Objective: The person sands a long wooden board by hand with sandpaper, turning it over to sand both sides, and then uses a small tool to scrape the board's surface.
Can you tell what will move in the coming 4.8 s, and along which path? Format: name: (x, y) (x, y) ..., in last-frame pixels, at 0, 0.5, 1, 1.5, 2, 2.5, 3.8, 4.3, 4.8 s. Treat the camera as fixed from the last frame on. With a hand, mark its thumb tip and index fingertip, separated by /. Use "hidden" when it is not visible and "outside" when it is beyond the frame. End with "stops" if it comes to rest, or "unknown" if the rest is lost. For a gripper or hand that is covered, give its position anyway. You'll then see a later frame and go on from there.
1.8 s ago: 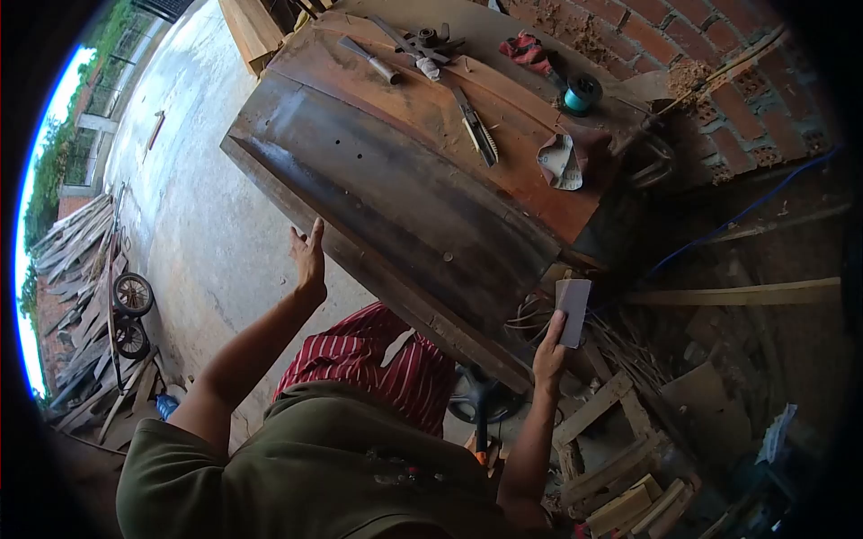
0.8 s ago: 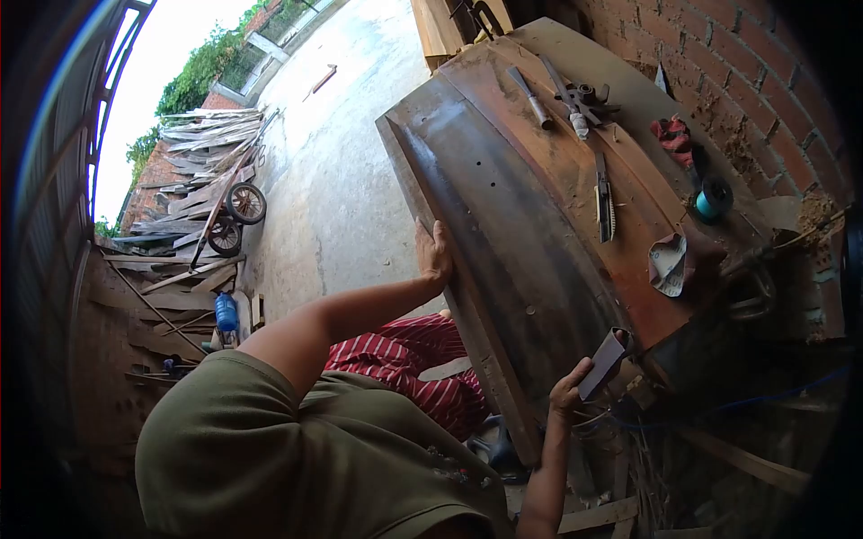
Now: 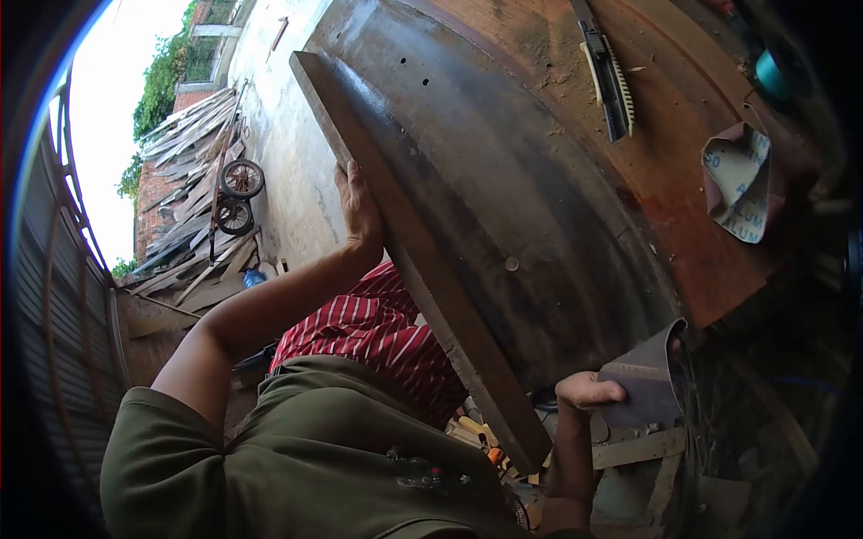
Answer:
long wooden board: (411, 245) (391, 210) (365, 177) (341, 127) (337, 124) (351, 133) (388, 80) (404, 102) (412, 131)
folded sandpaper sheet: (647, 379) (654, 375) (639, 327) (559, 283) (457, 232) (385, 254) (317, 115) (308, 126) (383, 257)
left hand: (351, 163)/(355, 157) (347, 159)/(351, 161) (324, 135)/(327, 140) (331, 118)/(337, 121) (282, 84)/(286, 95) (308, 56)/(298, 60) (311, 25)/(337, 8) (311, 21)/(335, 14) (307, 45)/(307, 19)
right hand: (605, 394)/(653, 370) (590, 332)/(629, 304) (606, 269)/(652, 237) (567, 193)/(597, 179) (436, 226)/(486, 219) (384, 245)/(392, 215) (319, 109)/(320, 101) (316, 136)/(307, 106) (383, 258)/(390, 244)

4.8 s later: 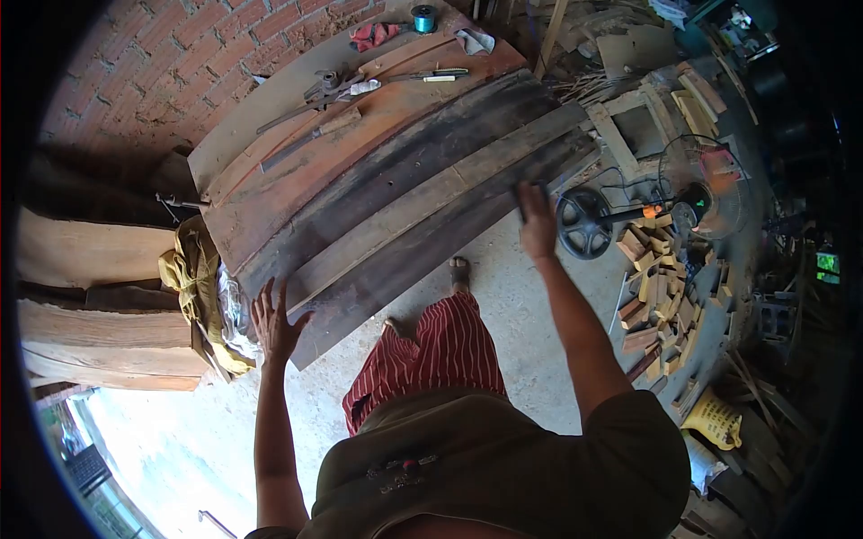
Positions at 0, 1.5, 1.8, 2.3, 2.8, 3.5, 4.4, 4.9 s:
long wooden board: (442, 189) (460, 180) (454, 184) (438, 193) (438, 198) (428, 175) (445, 169) (446, 170)
folded sandpaper sheet: (531, 202) (560, 119) (492, 161) (463, 180) (493, 146) (451, 128) (438, 184) (463, 161)
left hand: (304, 310)/(283, 278) (357, 266)/(332, 235) (356, 268)/(330, 235) (361, 263)/(331, 234) (367, 272)/(342, 249) (340, 241)/(331, 232) (361, 254)/(340, 240) (363, 252)/(340, 240)
right hand: (531, 215)/(523, 184) (558, 129)/(555, 104) (499, 180)/(482, 149) (471, 198)/(455, 164) (478, 159)/(486, 129) (446, 141)/(442, 115) (450, 196)/(430, 169) (477, 176)/(456, 149)

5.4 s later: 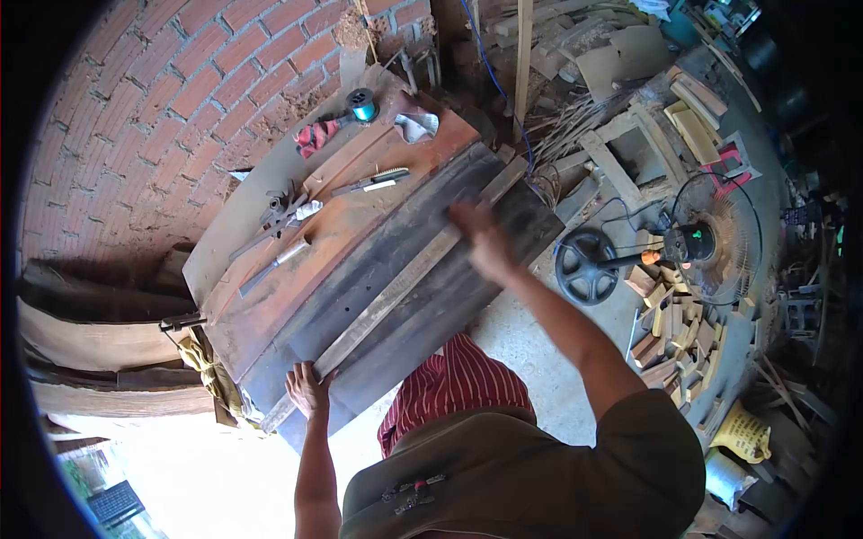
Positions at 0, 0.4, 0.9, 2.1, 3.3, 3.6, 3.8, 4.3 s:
long wooden board: (407, 278) (408, 279) (379, 307) (328, 360) (331, 355) (331, 353) (332, 354) (325, 362)
folded sandpaper sheet: (467, 221) (428, 262) (451, 265) (284, 430) (325, 375) (297, 405) (353, 338) (335, 365)
left hand: (334, 371)/(311, 365) (334, 373)/(311, 368) (332, 371)/(311, 369) (278, 426)/(264, 414) stops
right hand: (473, 236)/(457, 213) (435, 278)/(416, 251) (444, 273)/(441, 245) (296, 434)/(266, 425) (335, 384)/(308, 367) (310, 411)/(283, 398) (360, 352)/(339, 331) (345, 374)/(316, 357)

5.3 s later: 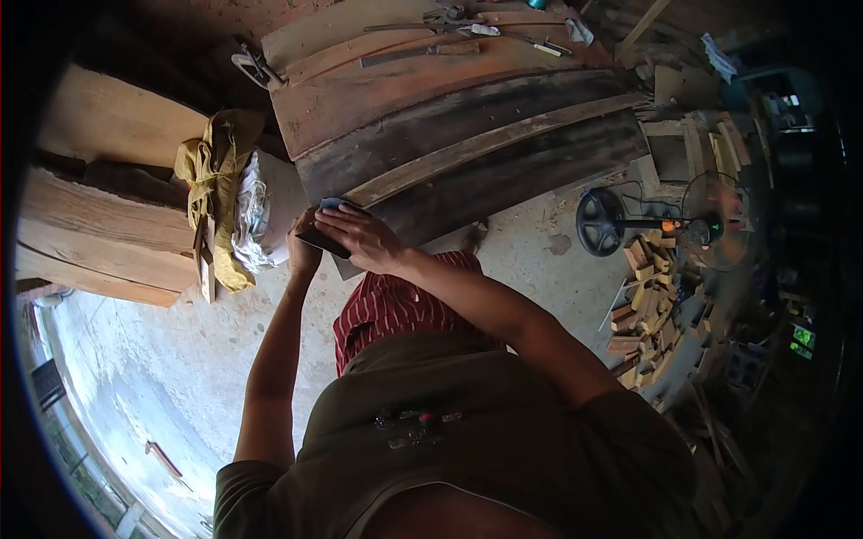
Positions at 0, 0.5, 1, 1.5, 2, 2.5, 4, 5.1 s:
long wooden board: (479, 144) (477, 148) (480, 152) (485, 152) (480, 152) (487, 150) (540, 124) (550, 120)
folded sandpaper sheet: (332, 226) (462, 162) (507, 147) (512, 146) (443, 172) (407, 205) (559, 114) (623, 84)
left hand: (331, 223)/(317, 207) (333, 226)/(344, 224) (324, 228)/(342, 236) (326, 225)/(341, 237) (302, 220)/(341, 237) (352, 265)/(330, 221) (472, 184)/(466, 137) (477, 180)/(469, 135)
right hand: (345, 246)/(319, 224) (449, 171)/(458, 143) (496, 158)/(503, 130) (500, 159)/(510, 129) (445, 191)/(433, 160) (415, 218)/(396, 193) (563, 132)/(562, 103) (612, 83)/(624, 76)

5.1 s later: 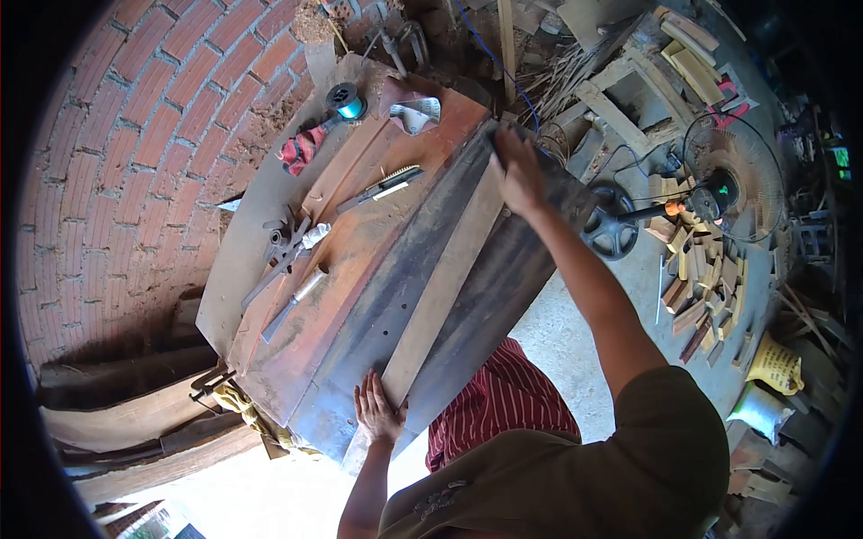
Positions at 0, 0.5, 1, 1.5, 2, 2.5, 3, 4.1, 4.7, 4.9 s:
long wooden board: (445, 280) (439, 296) (431, 304) (419, 327) (410, 344) (395, 375) (382, 402) (363, 438) (370, 421) (376, 410)
folded sandpaper sheet: (507, 146) (508, 140) (484, 171) (441, 293) (414, 353) (397, 380) (373, 429) (358, 461) (359, 473) (379, 454)
left hand: (406, 399)/(373, 374) (405, 400)/(373, 374) (403, 402)/(372, 373) (403, 400)/(371, 372) (405, 401)/(372, 374) (403, 400)/(367, 377) (364, 465)/(333, 457) stops
right hand: (492, 159)/(503, 130) (494, 143)/(503, 119) (478, 189)/(477, 155) (442, 313)/(424, 282) (419, 364)/(396, 341) (404, 389)/(380, 373) (386, 434)/(355, 424) (369, 455)/(343, 466) (365, 469)/(349, 477) (383, 449)/(367, 458)

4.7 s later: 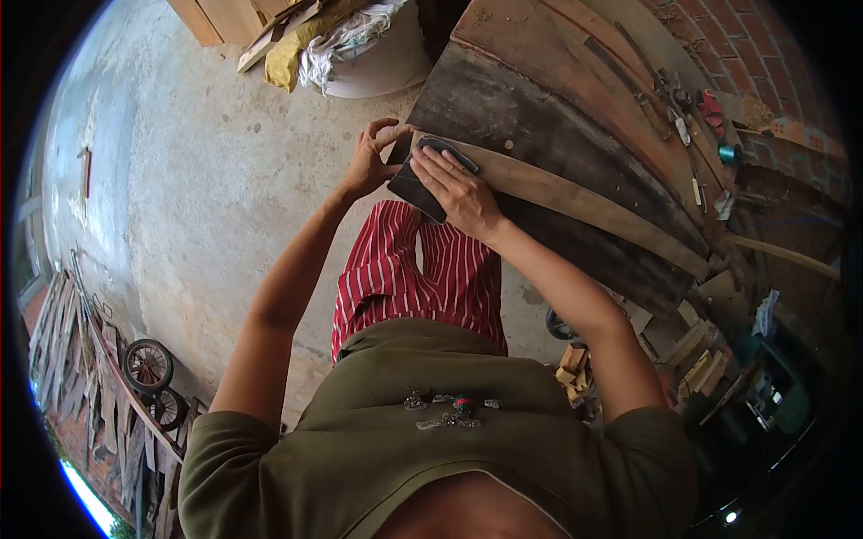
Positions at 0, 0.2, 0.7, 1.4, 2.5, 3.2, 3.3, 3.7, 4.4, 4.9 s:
long wooden board: (569, 199) (575, 201) (584, 206) (585, 208) (594, 211) (585, 209) (585, 208) (585, 208) (594, 210) (621, 231)
folded sandpaper sheet: (431, 177) (488, 204) (488, 193) (625, 228) (595, 217) (430, 165) (431, 166) (429, 166) (430, 195) (625, 224)
left hand: (408, 170)/(413, 127) (409, 176)/(412, 126) (407, 175)/(411, 126) (408, 176)/(411, 126) (406, 172)/(412, 126) (407, 177)/(408, 131) (405, 175)/(407, 129) (407, 173)/(411, 131) (404, 167)/(411, 125) (461, 196)/(493, 157)
right hand: (441, 183)/(415, 160) (497, 208)/(473, 186) (487, 205)/(482, 173) (598, 227)/(625, 210) (573, 221)/(608, 203) (434, 183)/(430, 144) (441, 185)/(431, 147) (434, 184)/(424, 146) (438, 214)/(424, 182) (600, 230)/(636, 221)

